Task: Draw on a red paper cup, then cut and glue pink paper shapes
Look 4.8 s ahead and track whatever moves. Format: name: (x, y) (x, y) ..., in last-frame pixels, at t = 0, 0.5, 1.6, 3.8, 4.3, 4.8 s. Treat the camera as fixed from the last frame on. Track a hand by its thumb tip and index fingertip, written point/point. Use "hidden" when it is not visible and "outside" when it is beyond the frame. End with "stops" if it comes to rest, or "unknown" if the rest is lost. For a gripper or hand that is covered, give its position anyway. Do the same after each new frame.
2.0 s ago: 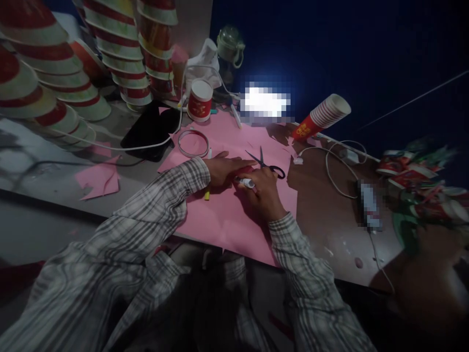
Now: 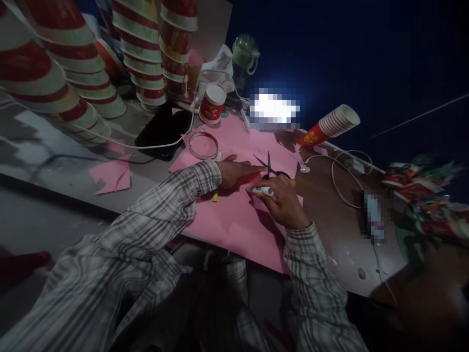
left hand: (235, 188)/(264, 167) (236, 186)/(264, 166) (248, 179)/(260, 168) unknown
right hand: (253, 189)/(250, 187) (251, 187)/(248, 183) (260, 183)/(259, 180) (255, 187)/(251, 185) (259, 189)/(255, 187) (264, 186)/(261, 183)

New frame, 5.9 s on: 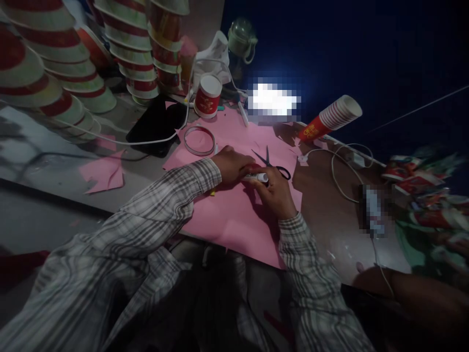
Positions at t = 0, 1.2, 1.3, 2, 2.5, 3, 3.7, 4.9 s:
white glue tube: (258, 178) (269, 182) (258, 179) (265, 173) (258, 178) (265, 184) (263, 175) (257, 179)
left hand: (250, 169)/(253, 167) (243, 171)/(254, 163) (244, 171)/(253, 165) (244, 174)/(257, 152) (244, 172)/(251, 165) (244, 170)/(253, 161) stops
right hand: (249, 178)/(248, 174) (258, 183)/(255, 181) (255, 182)/(253, 180) (259, 175)/(257, 173) (251, 180)/(249, 179) (254, 184)/(253, 182) (256, 177)/(252, 174) (252, 183)/(249, 182)

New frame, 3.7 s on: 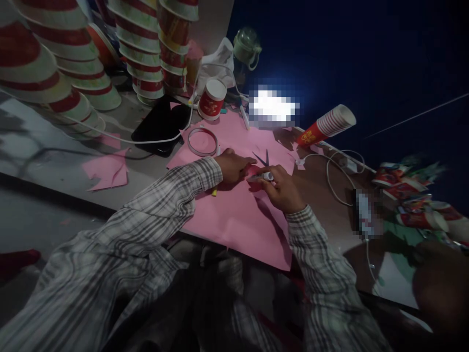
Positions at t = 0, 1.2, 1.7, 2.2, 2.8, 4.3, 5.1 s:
white glue tube: (264, 177) (258, 180) (261, 181) (318, 172) (282, 177) (291, 176) (298, 180)
pink paper circle: (252, 172) (251, 173) (253, 174) (255, 175) (260, 180) (267, 181) (253, 186)
left hand: (249, 172)/(256, 162) (246, 170)/(253, 161) (245, 170)/(254, 161) (246, 167)/(255, 157) (250, 172)/(260, 162) (267, 175)/(271, 176) (255, 173)/(255, 175)
right hand: (258, 178)/(254, 175) (253, 184)/(250, 184) (254, 184)/(251, 184) (323, 175)/(322, 169) (273, 183)/(280, 169) (281, 181)/(291, 170) (298, 184)/(300, 174)

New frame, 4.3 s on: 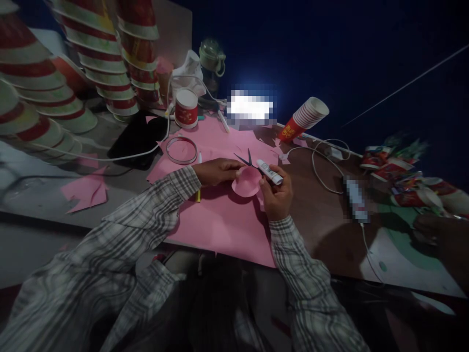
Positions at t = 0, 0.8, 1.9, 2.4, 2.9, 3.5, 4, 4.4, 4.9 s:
white glue tube: (270, 173) (275, 176) (248, 197) (244, 197) (256, 193) (271, 184) (270, 184) (257, 191) (251, 191)
pink paper circle: (247, 181) (236, 187) (230, 192) (231, 192) (232, 195) (237, 187) (235, 188) stops
left hand: (245, 175)/(251, 176) (235, 175)/(238, 176) (232, 180)/(236, 180) (234, 181)/(235, 184) (234, 181)/(235, 184) (235, 175)/(235, 178) (234, 174)/(234, 178) (233, 173)/(235, 177) (237, 176)/(238, 179)
right hand: (261, 179)/(270, 167) (275, 180)/(276, 171) (248, 198)/(245, 191) (240, 198)/(238, 194) (256, 195)/(254, 188) (277, 186)/(273, 179) (274, 185)/(271, 179) (257, 192)/(255, 186) (250, 193)/(248, 187)

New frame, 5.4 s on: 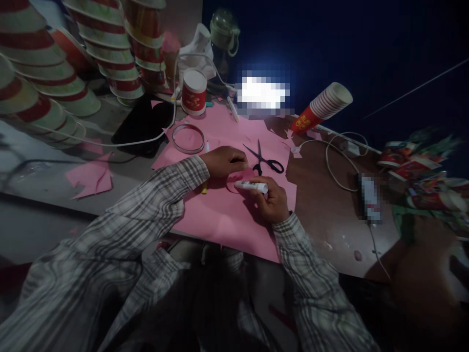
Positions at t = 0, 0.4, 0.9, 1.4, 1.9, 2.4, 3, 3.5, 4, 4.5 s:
left hand: (246, 166)/(246, 171) (245, 178)/(247, 173) (240, 168)/(247, 171) (246, 170)/(249, 173) (238, 180)/(248, 172) (240, 171)/(244, 174) (247, 171)/(251, 172) (239, 176)/(247, 174) (242, 169)/(244, 174) (244, 168)/(244, 172)
right hand: (250, 188)/(247, 182) (249, 187)/(247, 182) (241, 187)/(237, 184) (238, 187)/(236, 183) (246, 185)/(245, 179) (243, 184)/(241, 183) (244, 184)/(242, 184) (246, 182)/(243, 179) (248, 182)/(245, 178) (251, 181)/(248, 175)

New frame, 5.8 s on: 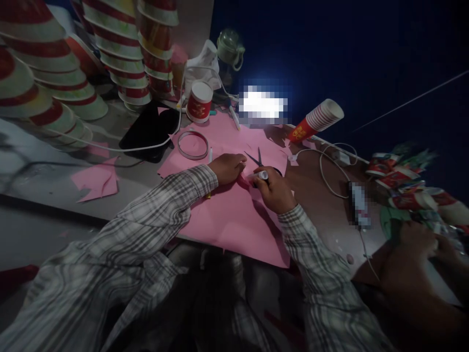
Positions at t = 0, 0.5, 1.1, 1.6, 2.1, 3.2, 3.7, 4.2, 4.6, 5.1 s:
white glue tube: (261, 175) (259, 175) (266, 174) (262, 171) (288, 159) (274, 155) (262, 145) (277, 142) (284, 153) (277, 155)
pink paper circle: (248, 171) (248, 169) (252, 170) (256, 161) (249, 156) (250, 154) (255, 168) (249, 168) (245, 169) (235, 167)
left hand: (245, 163)/(246, 165) (240, 160)/(243, 163) (240, 163)/(247, 158) (253, 162)/(246, 166) (239, 152)/(236, 159) (240, 147)/(239, 154) (246, 158)/(252, 159) (241, 159)/(249, 160) (234, 161)/(245, 150) (241, 153)/(247, 148)
right hand: (253, 175)/(252, 173) (252, 174)/(250, 171) (257, 174)/(258, 167) (258, 175)/(256, 164) (295, 169)/(291, 159) (266, 163)/(271, 158) (261, 152)/(260, 146) (273, 151)/(273, 144) (277, 161)/(275, 155) (275, 163)/(270, 157)

